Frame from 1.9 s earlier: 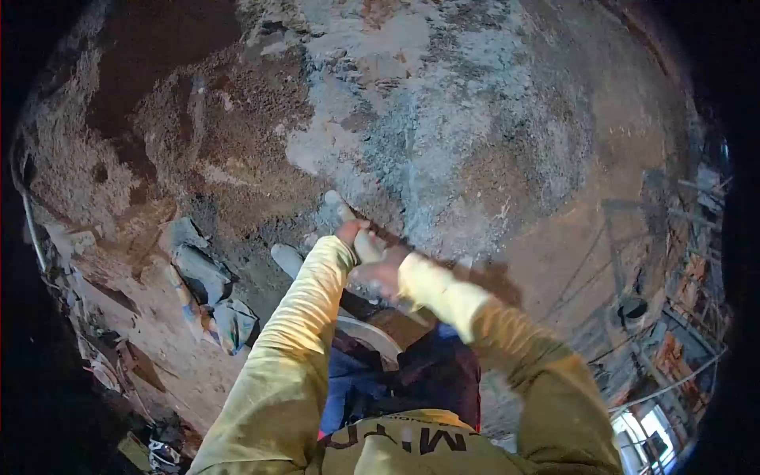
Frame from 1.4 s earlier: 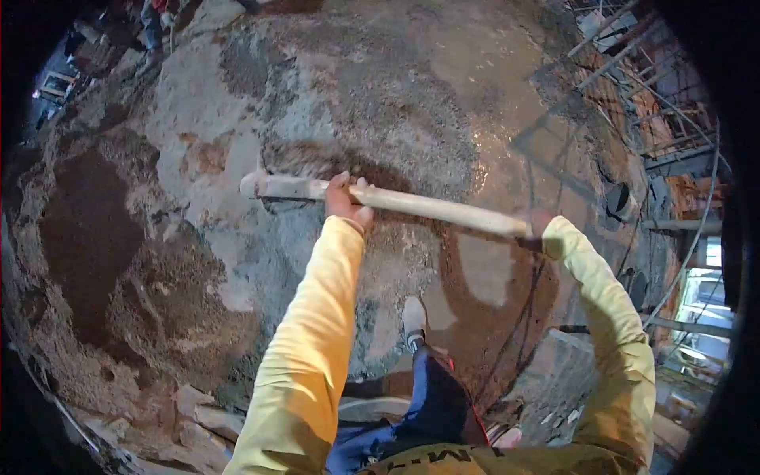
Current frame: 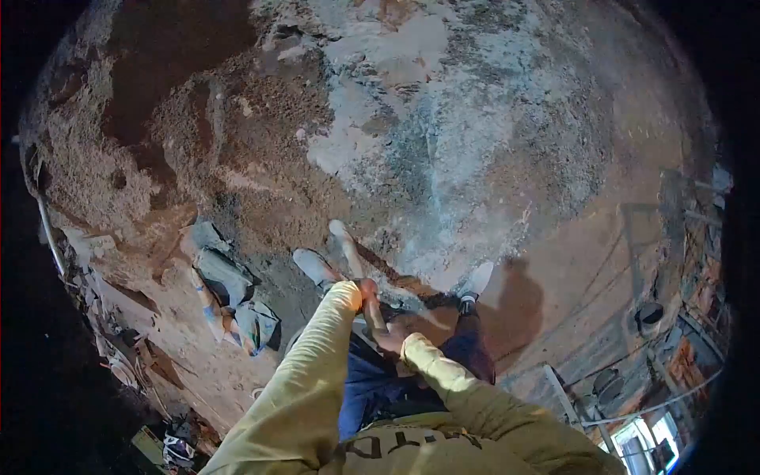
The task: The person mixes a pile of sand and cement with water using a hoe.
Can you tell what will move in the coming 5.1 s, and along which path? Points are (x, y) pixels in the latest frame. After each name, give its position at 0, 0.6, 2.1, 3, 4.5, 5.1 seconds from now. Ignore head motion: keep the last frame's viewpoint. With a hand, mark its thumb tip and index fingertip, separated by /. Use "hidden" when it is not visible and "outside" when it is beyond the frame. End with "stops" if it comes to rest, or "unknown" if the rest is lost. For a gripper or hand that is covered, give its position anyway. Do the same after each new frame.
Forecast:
wooden-handled hoe: (361, 275) (556, 224) (381, 243) (481, 203) (583, 202) (447, 219)
left hand: (380, 270)/(386, 279) (554, 203)/(557, 206) (401, 238)/(405, 242) (466, 161)/(464, 166) (581, 168)/(578, 175) (442, 183)/(448, 186)
right hand: (369, 337)/(381, 335) (627, 330)/(631, 316) (406, 298)/(411, 290) (531, 331)/(528, 303) (618, 318)/(622, 301) (504, 340)/(503, 325)

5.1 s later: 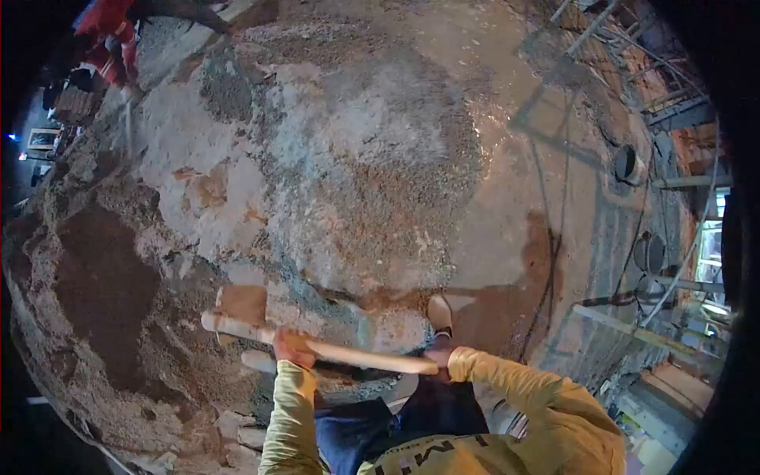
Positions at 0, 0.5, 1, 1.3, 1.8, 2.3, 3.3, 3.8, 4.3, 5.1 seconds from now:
wooden-handled hoe: (297, 344) (190, 317) (221, 314) (262, 312) (302, 367) (323, 272) (206, 319) (310, 329) (321, 321) (123, 293)
left hand: (278, 326)/(288, 320) (198, 303)/(200, 306) (249, 316)/(247, 311) (297, 327)/(294, 320) (321, 359)/(326, 362) (291, 255)/(300, 251) (229, 319)/(226, 318) (338, 339)/(338, 339) (315, 297)/(321, 300) (120, 281)/(116, 283)
right hand: (431, 380)/(425, 367) (221, 357)/(230, 343) (239, 346)/(256, 332) (278, 359)/(304, 350) (296, 409)/(323, 399) (487, 287)/(483, 273) (221, 353)/(229, 350) (324, 374)/(332, 377) (413, 367)/(415, 348) (190, 344)/(194, 330)

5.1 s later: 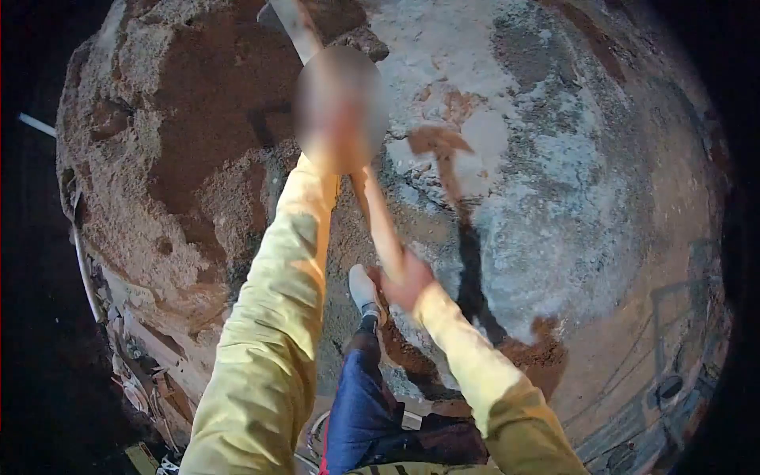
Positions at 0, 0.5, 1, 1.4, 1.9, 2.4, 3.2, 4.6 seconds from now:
wooden-handled hoe: (338, 113) (366, 173) (399, 255) (385, 254) (387, 203) (430, 310) (463, 281) (400, 248)
left hand: (358, 95)/(337, 90) (378, 184)/(359, 173) (420, 268)/(419, 271) (408, 263)/(408, 271) (407, 216)/(402, 220) (446, 325)/(445, 324) (471, 296)/(467, 294) (420, 254)/(415, 253)
right hand: (380, 270)/(392, 253) (364, 226)/(376, 234) (429, 347)/(439, 337) (424, 360)/(435, 349) (396, 269)/(404, 272) (443, 407)/(453, 396) (453, 380)/(461, 377) (438, 353)/(447, 341)

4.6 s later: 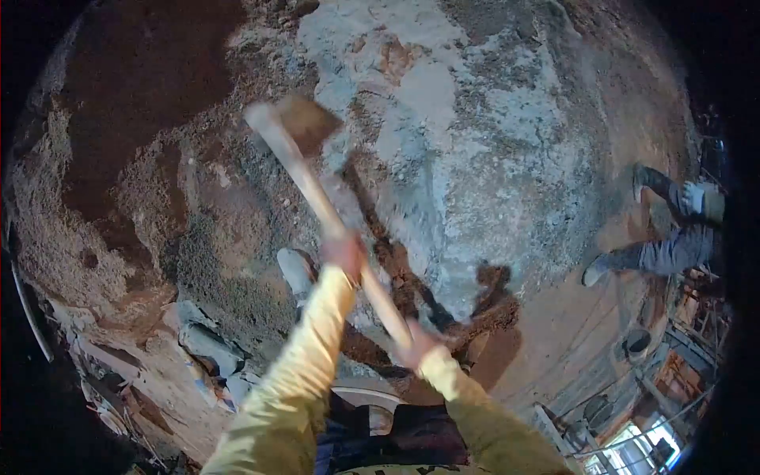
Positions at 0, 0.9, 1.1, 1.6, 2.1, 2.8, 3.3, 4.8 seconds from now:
wooden-handled hoe: (332, 226) (418, 262) (411, 282) (579, 289) (567, 277) (318, 257) (386, 313) (355, 259)
left hand: (357, 231)/(351, 230) (432, 252)/(427, 253) (428, 279)/(424, 281) (545, 223)/(542, 230) (582, 245)/(574, 249) (331, 230)/(325, 229) (393, 300)/(396, 303) (358, 274)/(355, 268)
right hand: (393, 344)/(401, 327) (422, 357)/(430, 360) (411, 370)/(424, 366) (624, 387)/(627, 361) (563, 375)/(562, 367) (347, 347)/(357, 331) (406, 394)/(424, 380) (394, 357)/(395, 350)

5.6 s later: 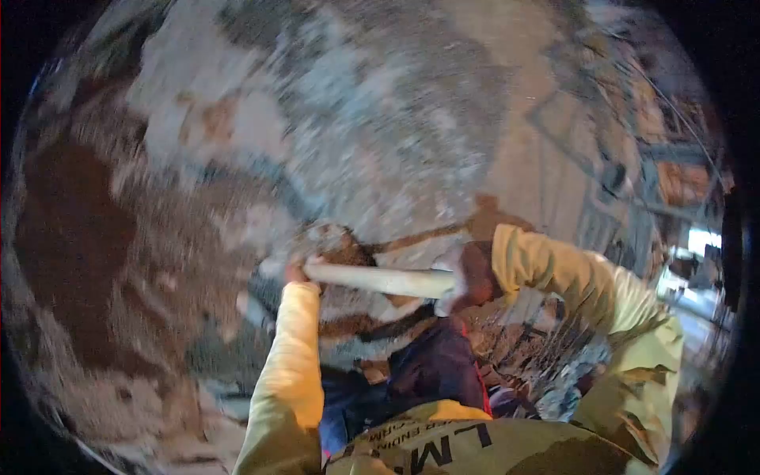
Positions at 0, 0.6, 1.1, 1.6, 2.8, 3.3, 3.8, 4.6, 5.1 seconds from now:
wooden-handled hoe: (338, 274) (381, 217) (230, 257) (338, 280) (265, 275) (342, 315) (418, 275) (265, 267) (344, 278)
left hand: (299, 250)/(309, 247) (339, 180)/(352, 185) (238, 236)/(237, 237) (360, 290)/(362, 290) (240, 240)/(250, 243) (355, 310)/(357, 314) (357, 243)/(367, 245) (264, 259)/(264, 252) (367, 286)/(366, 289)
right hand: (434, 304)/(430, 281) (501, 282)/(496, 273) (257, 309)/(267, 296) (356, 346)/(376, 336) (347, 362)/(343, 347) (366, 371)/(379, 367) (537, 310)/(528, 290) (333, 335)/(336, 329) (371, 340)/(380, 336)

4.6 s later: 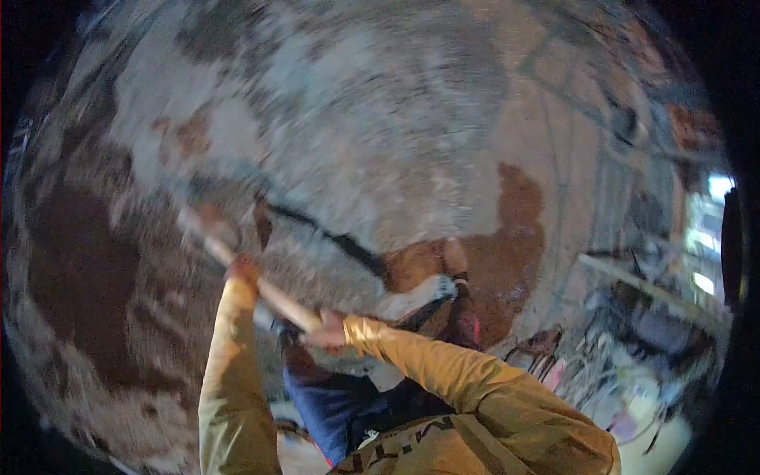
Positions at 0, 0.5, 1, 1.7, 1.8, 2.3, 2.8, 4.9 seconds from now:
wooden-handled hoe: (243, 272) (330, 272) (386, 245) (256, 281) (254, 299) (342, 334) (483, 167) (399, 322)
left hand: (252, 263)/(251, 255) (358, 276)/(359, 279) (358, 212)/(366, 223) (279, 269)/(281, 271) (273, 295)/(275, 299) (355, 309)/(362, 310) (431, 147)/(442, 149) (327, 299)/(336, 297)
right hand: (307, 337)/(315, 329) (360, 337)/(371, 331) (544, 301)/(534, 268) (346, 341)/(350, 344) (308, 349)/(312, 353) (356, 357)/(368, 353) (631, 228)/(628, 204) (535, 350)/(518, 339)

